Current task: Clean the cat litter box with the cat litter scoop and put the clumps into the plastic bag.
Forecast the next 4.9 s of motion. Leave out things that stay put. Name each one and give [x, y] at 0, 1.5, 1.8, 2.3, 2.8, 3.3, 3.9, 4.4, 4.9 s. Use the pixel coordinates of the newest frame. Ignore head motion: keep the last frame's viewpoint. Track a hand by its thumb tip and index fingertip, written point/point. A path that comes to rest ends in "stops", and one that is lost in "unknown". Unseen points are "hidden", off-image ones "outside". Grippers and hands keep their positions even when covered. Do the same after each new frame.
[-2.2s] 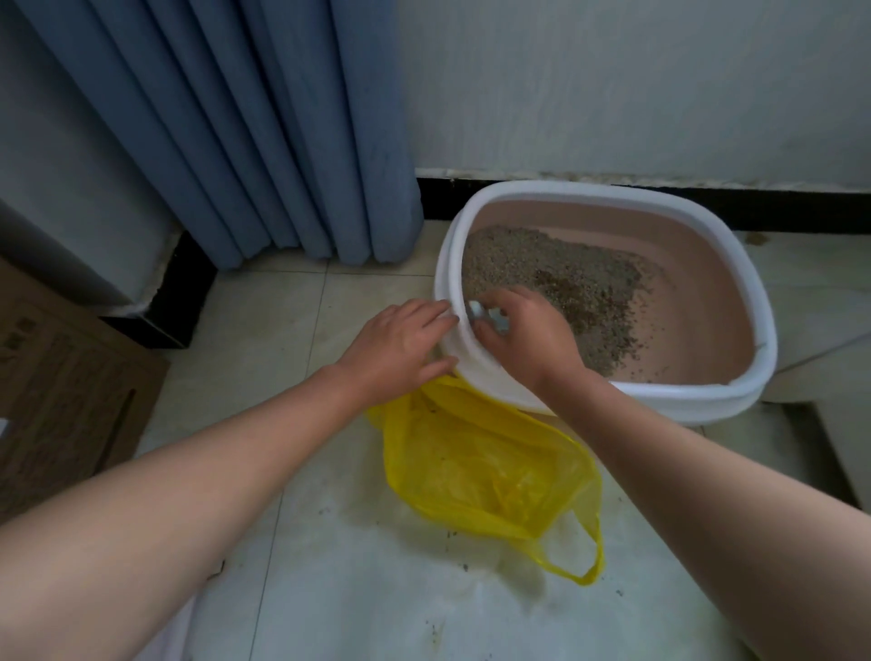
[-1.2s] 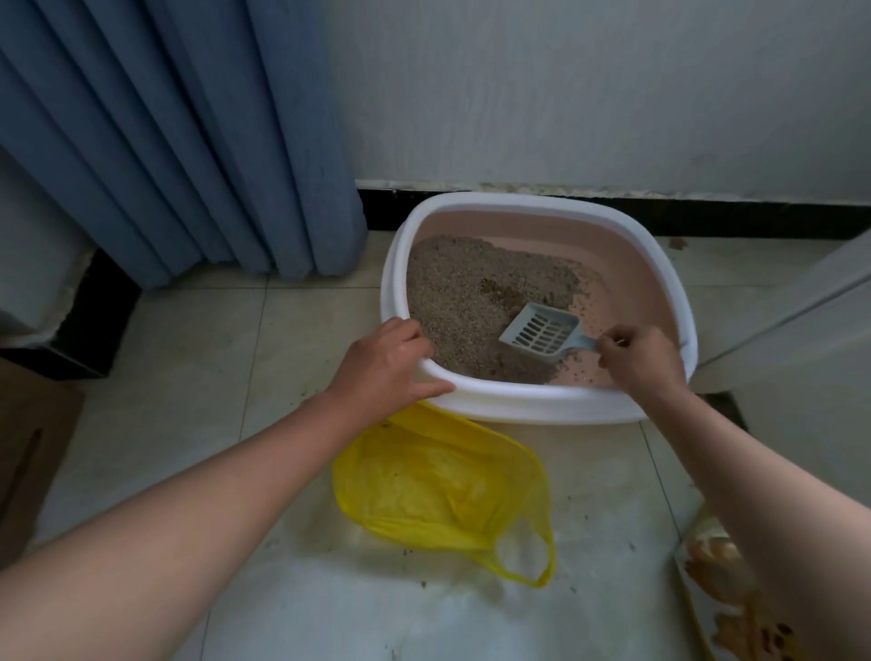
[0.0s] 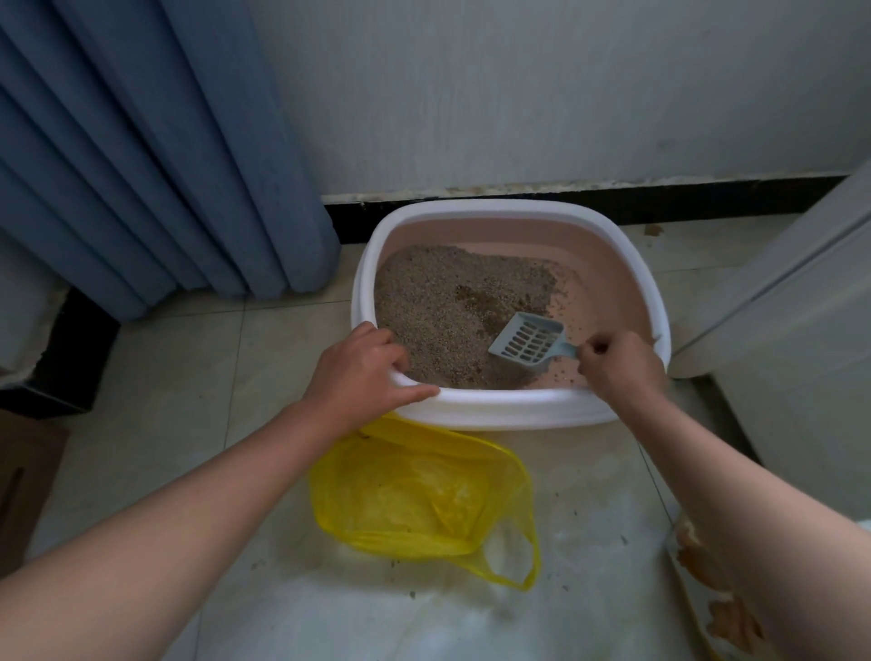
light blue slotted litter scoop: [536, 342] [524, 320] [505, 310] [473, 302] [458, 293] [480, 304] [486, 311] [469, 357] [435, 472]
left hand: [434, 387]/[400, 373] [446, 376]/[398, 367] [446, 375]/[397, 368] [445, 372]/[398, 367] [444, 371]/[397, 368] [443, 373]/[397, 369] [443, 371]/[398, 371] [400, 392]/[378, 351] [353, 436]/[323, 427]
right hand: [586, 345]/[580, 364] [564, 325]/[554, 338] [538, 313]/[529, 322] [502, 310]/[495, 321] [494, 310]/[481, 318] [523, 322]/[510, 333] [539, 328]/[524, 341] [531, 371]/[525, 395] [499, 462]/[505, 487]

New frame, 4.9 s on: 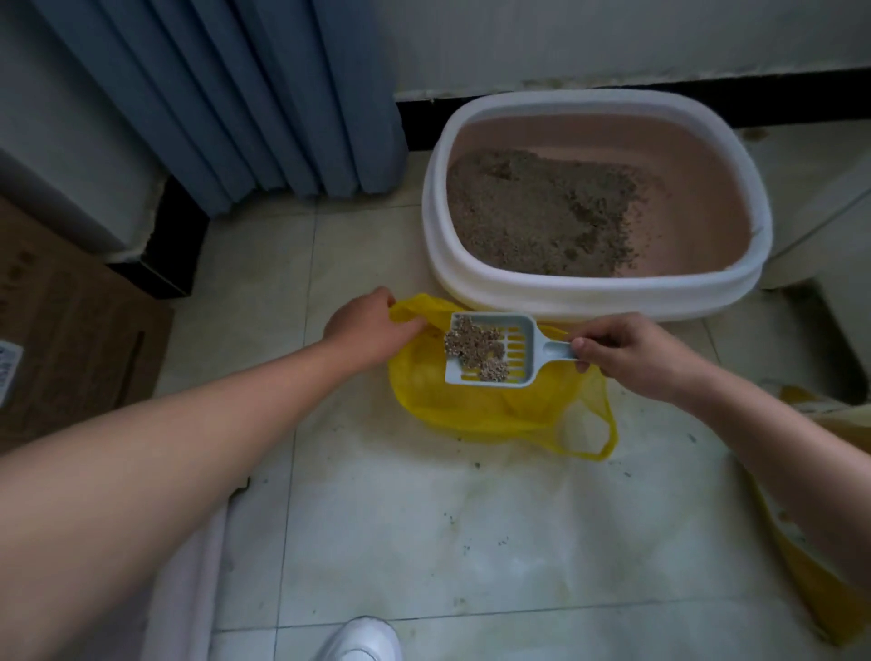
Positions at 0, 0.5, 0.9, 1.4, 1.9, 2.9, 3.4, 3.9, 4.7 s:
light blue slotted litter scoop: [506, 350] [518, 366] [512, 358] [514, 346] [548, 259] [536, 188] [517, 170] [507, 166] [562, 192]
yellow plastic bag: [487, 393] [499, 380] [501, 381] [506, 377] [516, 369] stops
left hand: [426, 317]/[396, 311] [422, 312]/[417, 327] [421, 323]/[417, 337] [434, 316]/[419, 316] [457, 281]/[445, 238] [516, 279]/[478, 258] [516, 278]/[479, 256] [518, 275]/[480, 254] [518, 277]/[488, 253]
right hand: [572, 342]/[577, 365] [569, 363]/[571, 376] [563, 363]/[560, 357] [575, 354]/[568, 353] [614, 286]/[601, 322] [560, 189]/[564, 206] [533, 171]/[545, 187] [524, 174]/[524, 182] [597, 205]/[602, 227]

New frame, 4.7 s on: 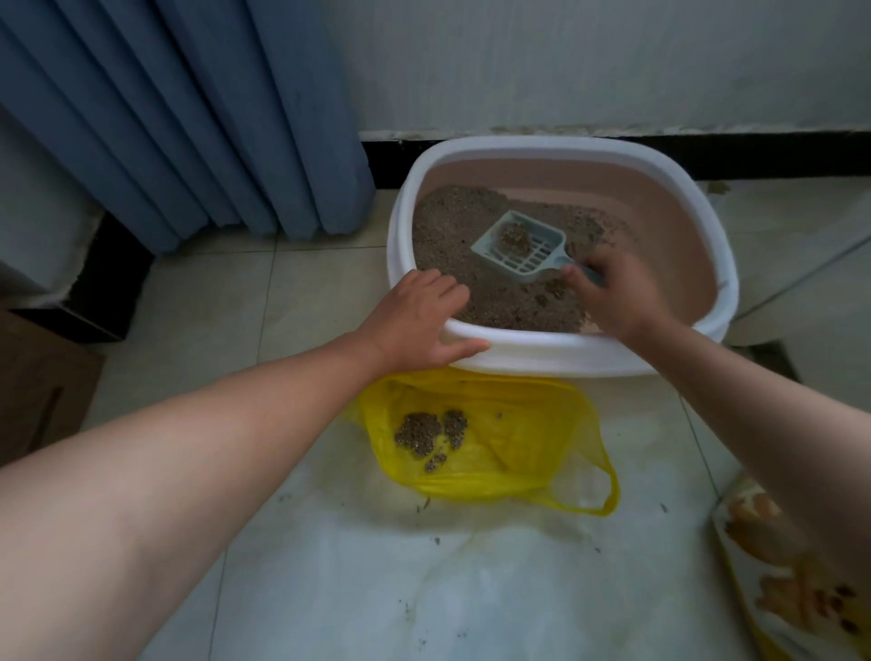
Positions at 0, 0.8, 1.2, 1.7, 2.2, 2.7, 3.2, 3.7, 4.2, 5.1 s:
light blue slotted litter scoop: [529, 249] [515, 381] [495, 439] [499, 440] [503, 429] [556, 314] [594, 297] [576, 275] [549, 255] [559, 253]
yellow plastic bag: [479, 439] [480, 438] [489, 453] [486, 450] [484, 453] [491, 444] stops
left hand: [482, 339]/[451, 312] [411, 389]/[388, 350] [413, 382]/[396, 371] [395, 373]/[376, 401] [402, 368]/[394, 365] [466, 336]/[450, 305] [490, 335]/[461, 328] stops
right hand: [565, 265]/[570, 287] [561, 408]/[577, 413] [543, 449]/[562, 461] [547, 443]/[564, 490] [556, 441]/[583, 454] [602, 344]/[609, 360] [627, 295]/[647, 310] [600, 280]/[616, 290] [566, 268]/[573, 266] [598, 271]/[602, 270]

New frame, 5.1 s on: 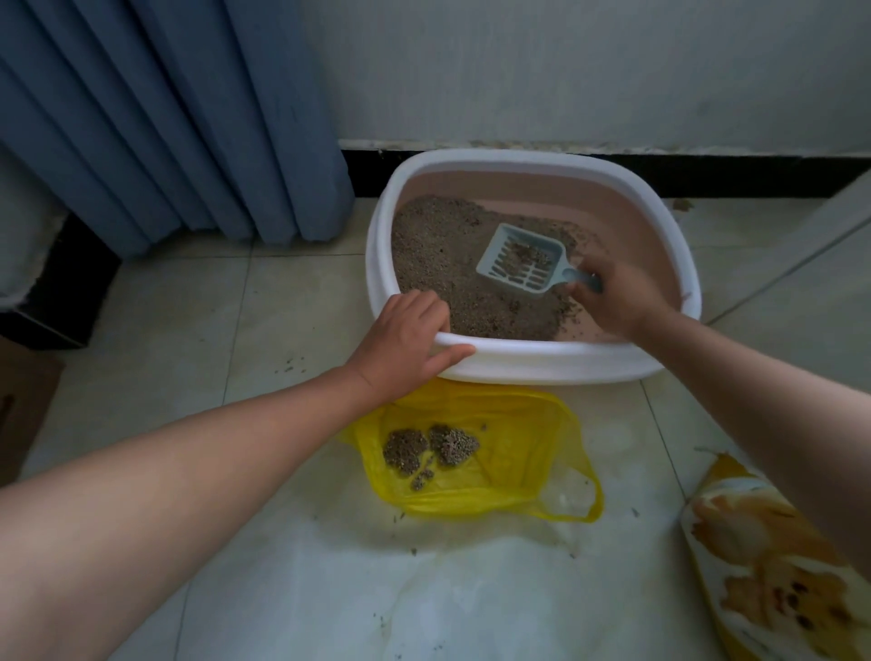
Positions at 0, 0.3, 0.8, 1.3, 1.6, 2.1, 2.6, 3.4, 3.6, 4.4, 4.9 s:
light blue slotted litter scoop: [535, 263] [532, 290] [468, 425] [449, 439] [452, 449] [450, 424] [474, 397] [542, 297] [548, 317] [505, 294] [585, 281]
left hand: [467, 342]/[436, 335] [443, 363]/[435, 325] [379, 408]/[355, 388] [363, 406]/[357, 403] [361, 403]/[358, 401] [368, 399]/[360, 393] [394, 338]/[384, 331] [444, 341]/[421, 327] stops
right hand: [571, 282]/[575, 280] [578, 316]/[590, 317] [520, 442]/[531, 438] [498, 446]/[504, 469] [493, 457]/[497, 501] [494, 438]/[491, 481] [529, 421]/[532, 427] [579, 318]/[582, 312] [592, 318]/[604, 327] [530, 295]/[534, 299] [617, 287]/[635, 290]

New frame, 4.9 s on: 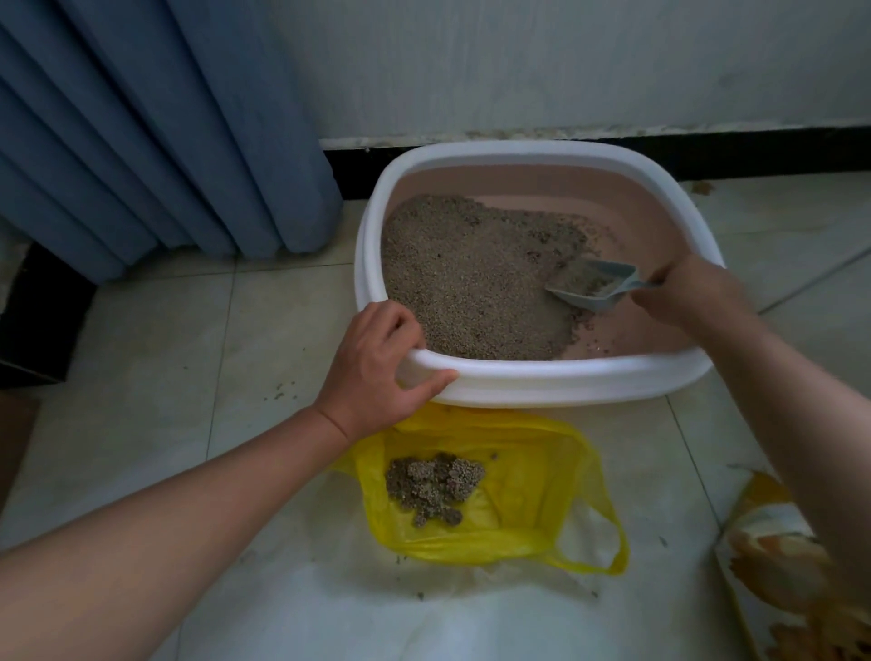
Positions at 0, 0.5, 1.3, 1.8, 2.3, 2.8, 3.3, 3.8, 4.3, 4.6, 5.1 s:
light blue slotted litter scoop: [599, 284] [569, 266] [525, 221] [521, 225] [525, 262] [509, 378] [470, 474] [476, 478] [530, 354] [578, 338] [574, 300]
left hand: [450, 365]/[411, 350] [449, 362]/[413, 350] [450, 360]/[415, 347] [450, 361]/[414, 348] [451, 368]/[419, 352] [381, 446]/[353, 424] [354, 437]/[351, 451] [366, 429]/[354, 447] [417, 391]/[402, 347] [456, 377]/[437, 361] [478, 362]/[431, 352]
right hand: [635, 290]/[655, 292] [603, 273]/[608, 271] [549, 234]/[554, 243] [545, 246]/[547, 249] [567, 287]/[565, 294] [568, 412]/[574, 419] [530, 483]/[539, 523] [537, 488]/[548, 533] [589, 384]/[599, 408] [617, 331]/[649, 325] [596, 299]/[622, 311]

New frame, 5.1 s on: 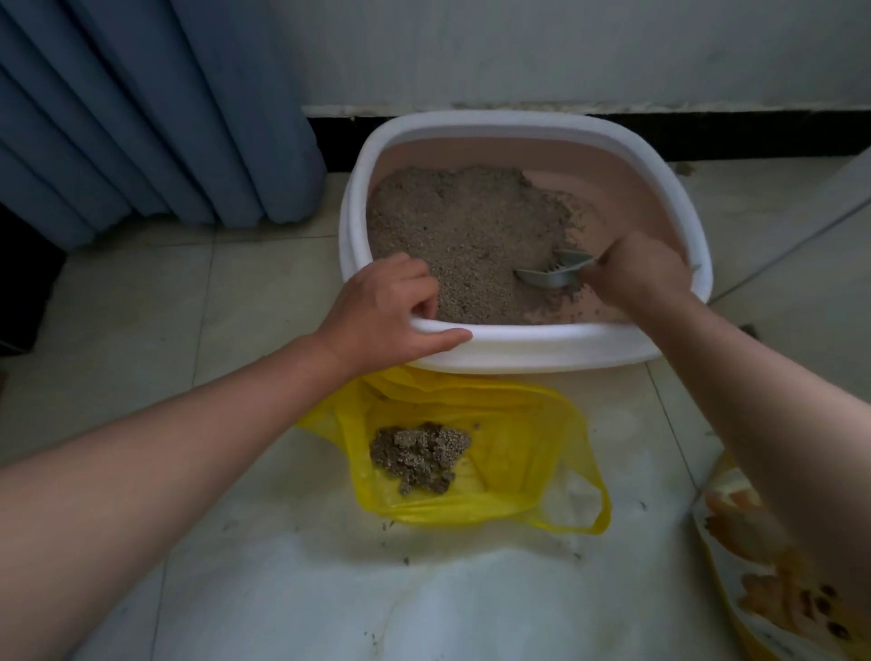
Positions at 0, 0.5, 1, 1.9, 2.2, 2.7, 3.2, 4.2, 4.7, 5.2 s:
light blue slotted litter scoop: [559, 271] [556, 218] [538, 189] [504, 188] [477, 198] [444, 192] [439, 178] [488, 244] [498, 254] [470, 451]
left hand: [464, 326]/[417, 317] [469, 324]/[415, 314] [472, 318]/[419, 309] [473, 317]/[419, 309] [473, 318]/[419, 308] [474, 316]/[421, 306] [473, 315]/[422, 306] [470, 326]/[422, 321] [413, 359]/[393, 318] [363, 385]/[342, 404]
right hand: [581, 270]/[607, 282] [582, 217]/[588, 236] [558, 195]/[564, 208] [531, 201]/[531, 205] [509, 197]/[515, 215] [464, 194]/[478, 196] [447, 200]/[452, 216] [520, 256]/[527, 292] [539, 281]/[546, 311] [526, 474]/[546, 477]

